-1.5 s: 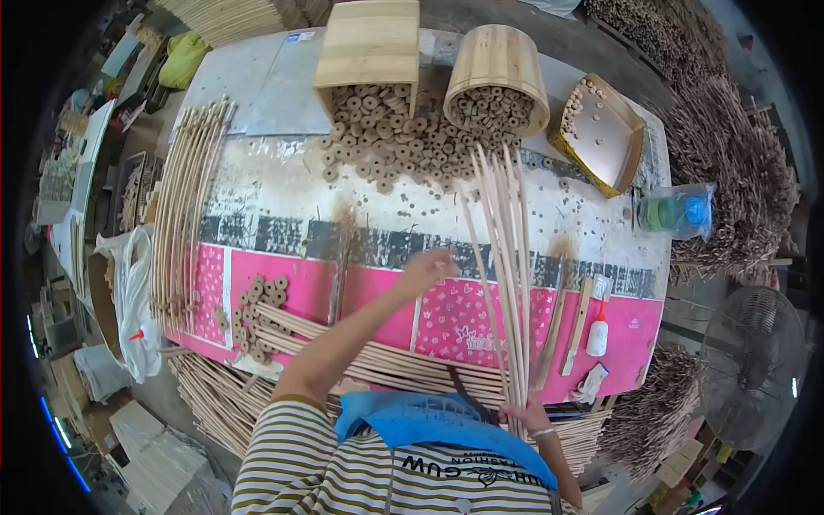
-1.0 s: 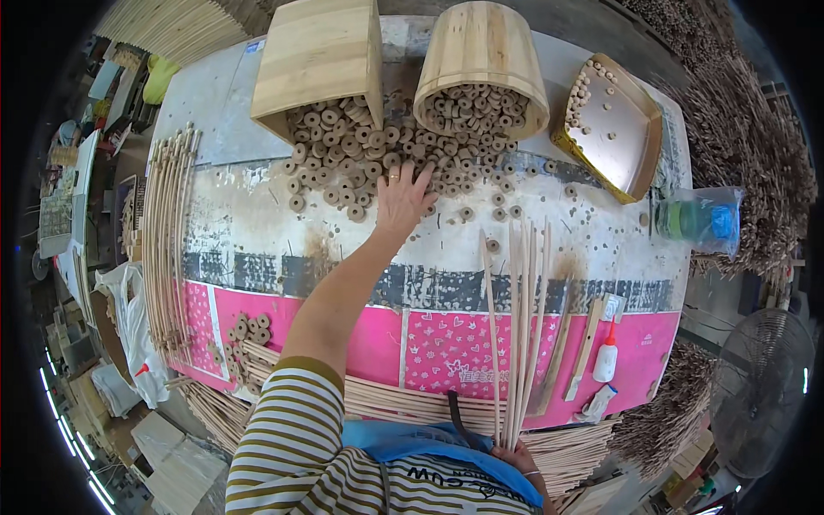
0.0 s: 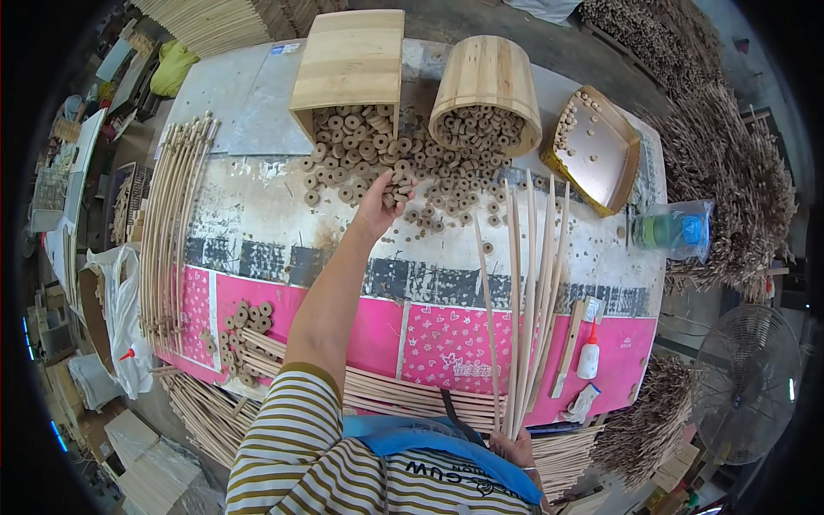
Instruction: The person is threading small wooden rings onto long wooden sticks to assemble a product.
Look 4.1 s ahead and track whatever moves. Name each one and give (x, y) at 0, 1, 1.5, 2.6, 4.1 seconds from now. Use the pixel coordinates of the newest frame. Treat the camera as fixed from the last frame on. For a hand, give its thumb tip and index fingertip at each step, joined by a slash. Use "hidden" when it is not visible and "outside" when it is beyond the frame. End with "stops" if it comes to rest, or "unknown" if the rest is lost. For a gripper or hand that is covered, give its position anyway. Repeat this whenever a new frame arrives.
bundle of long wooden sticks: (532, 306) (467, 290) (447, 293) (383, 289) (382, 231)
handful of small wooden rings: (398, 188) (346, 232) (312, 251) (261, 276) (331, 286)
left hand: (386, 171)/(404, 173) (344, 213)/(353, 206) (312, 231)/(324, 227) (254, 249)/(268, 247) (341, 288)/(332, 281)
right hand: (492, 436)/(498, 427) (477, 440)/(481, 423) (487, 442)/(489, 425) (455, 401)/(460, 390) (455, 321)/(460, 305)

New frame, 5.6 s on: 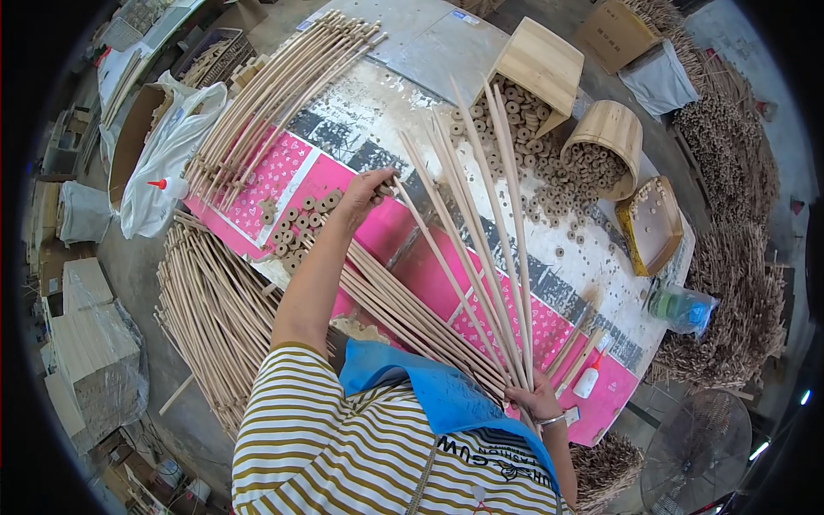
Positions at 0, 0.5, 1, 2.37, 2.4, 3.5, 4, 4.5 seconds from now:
bundle of long wooden sticks: (489, 251) (506, 233) (508, 216) (478, 258) (477, 258) (490, 229) (479, 264) (474, 275)
handful of small wooden rings: (381, 192) (385, 178) (429, 225) (384, 182) (383, 182) (413, 209) (374, 190) (379, 187)
left hand: (390, 169)/(397, 176) (391, 158)/(403, 160) (452, 214)/(455, 217) (389, 162)/(390, 157) (390, 161)/(392, 157) (421, 194)/(418, 186) (381, 171)/(387, 161) (384, 170)/(393, 159)
right hand: (508, 390)/(509, 374) (510, 371)/(507, 350) (506, 332)/(506, 312) (496, 386)/(493, 362) (496, 387)/(493, 362) (504, 338)/(509, 310) (504, 391)/(498, 369) (500, 396)/(491, 374)

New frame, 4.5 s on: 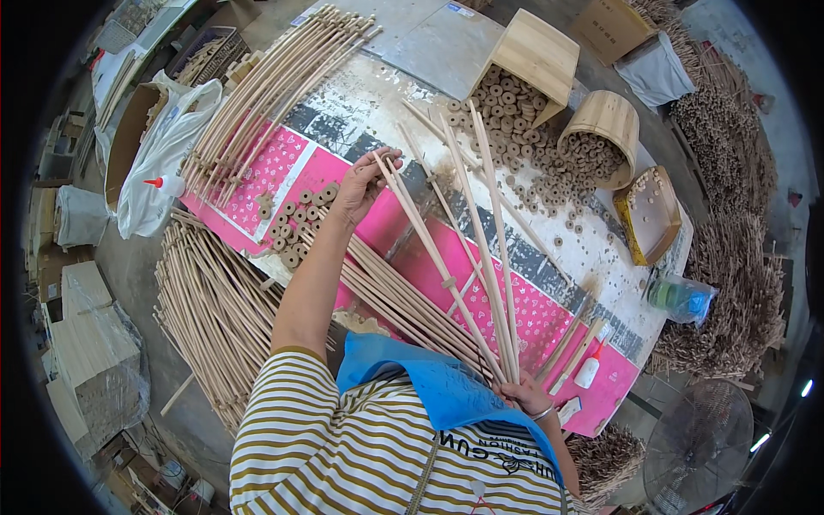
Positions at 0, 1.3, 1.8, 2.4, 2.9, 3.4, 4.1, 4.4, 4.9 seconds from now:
bundle of long wooden sticks: (474, 264) (550, 145) (501, 232) (479, 263) (478, 264) (492, 228) (484, 242) (472, 254) (472, 212)
handful of small wooden rings: (377, 178) (408, 204) (388, 196) (380, 187) (381, 185) (432, 214) (385, 191) (380, 180) (440, 229)
left hand: (382, 161)/(391, 149) (416, 189)/(416, 177) (397, 172)/(408, 166) (385, 161)/(399, 162) (386, 161)/(397, 159) (454, 197)/(458, 189) (387, 163)/(399, 162) (384, 153)/(396, 150) (466, 222)/(470, 212)
right hand: (502, 386)/(493, 364) (559, 263)/(565, 258) (516, 338)/(515, 326) (504, 384)/(501, 365) (503, 384)/(498, 367) (507, 331)/(506, 315) (511, 350)/(508, 346) (510, 364)/(507, 360) (505, 314)/(503, 308)

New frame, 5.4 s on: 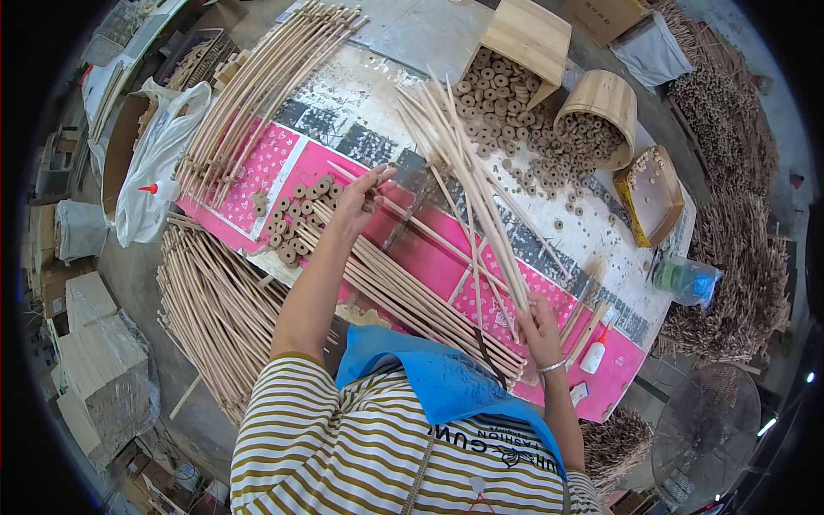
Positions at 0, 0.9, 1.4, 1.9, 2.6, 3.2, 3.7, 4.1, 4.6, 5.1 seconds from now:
bundle of long wooden sticks: (476, 200) (448, 252) (468, 212) (487, 178) (456, 216) (450, 238) (455, 243) (453, 249) (452, 254) (456, 242)
handful of small wooden rings: (371, 200) (361, 174) (418, 184) (390, 199) (389, 186) (370, 169) (369, 162) stops
left hand: (374, 176)/(385, 169) (361, 149)/(369, 142) (442, 162)/(441, 153) (399, 176)/(404, 178) (398, 179)/(399, 166) (381, 156)/(382, 143) (376, 155)/(378, 140) (375, 156)/(378, 140) (373, 151)/(376, 143) (378, 144)/(363, 129)
right hand: (519, 312)/(522, 297) (505, 359)/(503, 352) (499, 306)/(499, 296) (516, 284)/(521, 276) (511, 315)/(514, 309) (511, 342)/(508, 339) (508, 346)/(506, 342) (506, 346)/(505, 343) (506, 348)/(503, 345) (512, 340)/(512, 336)

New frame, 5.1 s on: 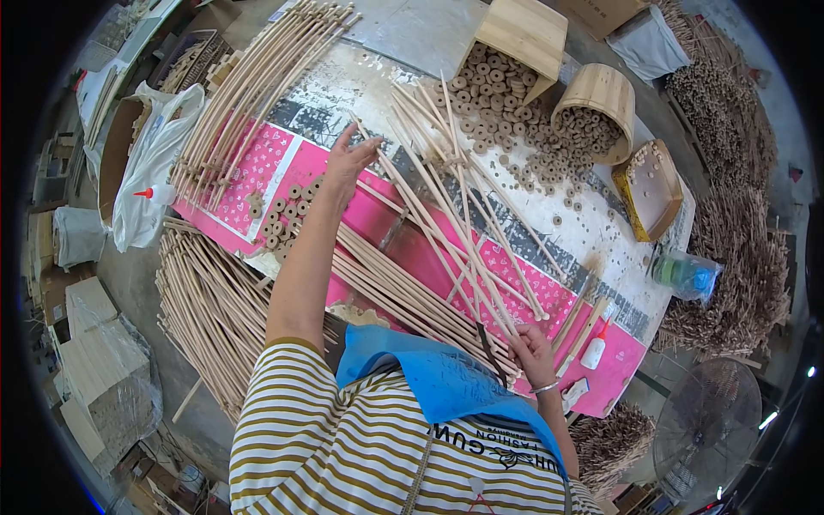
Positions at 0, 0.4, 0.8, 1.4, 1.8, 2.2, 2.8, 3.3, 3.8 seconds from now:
bundle of long wooden sticks: (453, 238) (453, 238) (443, 237) (438, 256) (440, 251) (438, 251) (449, 230) (456, 159) (428, 246)
handful of small wooden rings: (358, 160) (362, 162) (357, 159) (347, 153) (354, 159) (356, 166) (387, 178) (372, 199) (337, 175)
left hand: (372, 141)/(357, 126) (376, 146)/(359, 132) (368, 142)/(353, 131) (337, 128)/(356, 133) (345, 127)/(369, 136) (348, 131)/(373, 141) (394, 149)/(411, 162) (357, 161)/(390, 163) (316, 132)/(362, 128)
right hand: (512, 337)/(511, 333) (513, 336)/(514, 333) (498, 333)/(495, 331) (494, 358)/(492, 352) (496, 350)/(494, 347) (493, 348)/(492, 345) (492, 330)/(491, 327) (510, 260)/(511, 256) (516, 341)/(514, 329)

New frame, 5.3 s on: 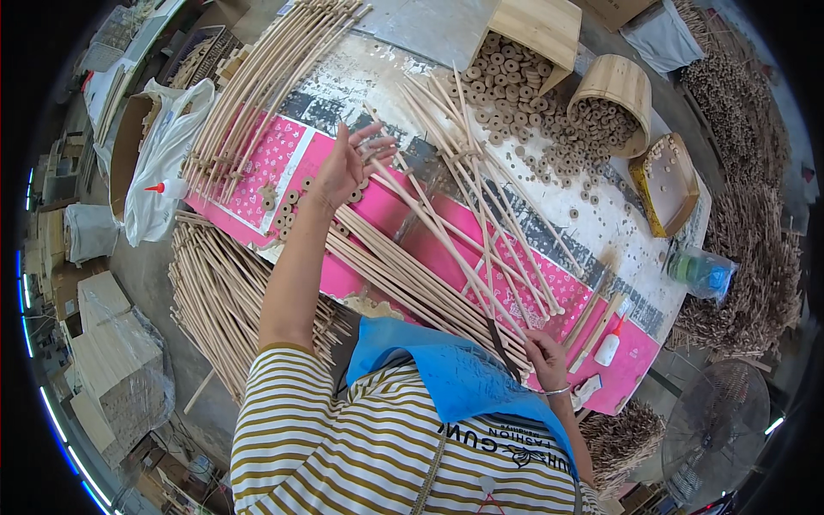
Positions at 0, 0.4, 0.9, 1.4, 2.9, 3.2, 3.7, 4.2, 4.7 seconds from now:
bundle of long wooden sticks: (416, 283) (416, 283) (416, 283) (416, 283) (416, 283) (416, 283) (409, 273) (413, 277) (551, 244)
left hand: (343, 123)/(383, 128) (409, 138)/(431, 143) (435, 274)/(438, 268) (425, 320)/(429, 300) (378, 313)/(381, 302) (400, 313)/(401, 293) (403, 306)/(403, 282) (397, 304)/(398, 282) (546, 302)/(552, 287)
right hand: (526, 344)/(524, 334) (516, 314)/(512, 304) (499, 338)/(496, 306) outside (511, 470)/(496, 462) (464, 316)/(472, 286) (462, 310)/(468, 295) (464, 336)/(465, 330) (515, 361)/(517, 349)

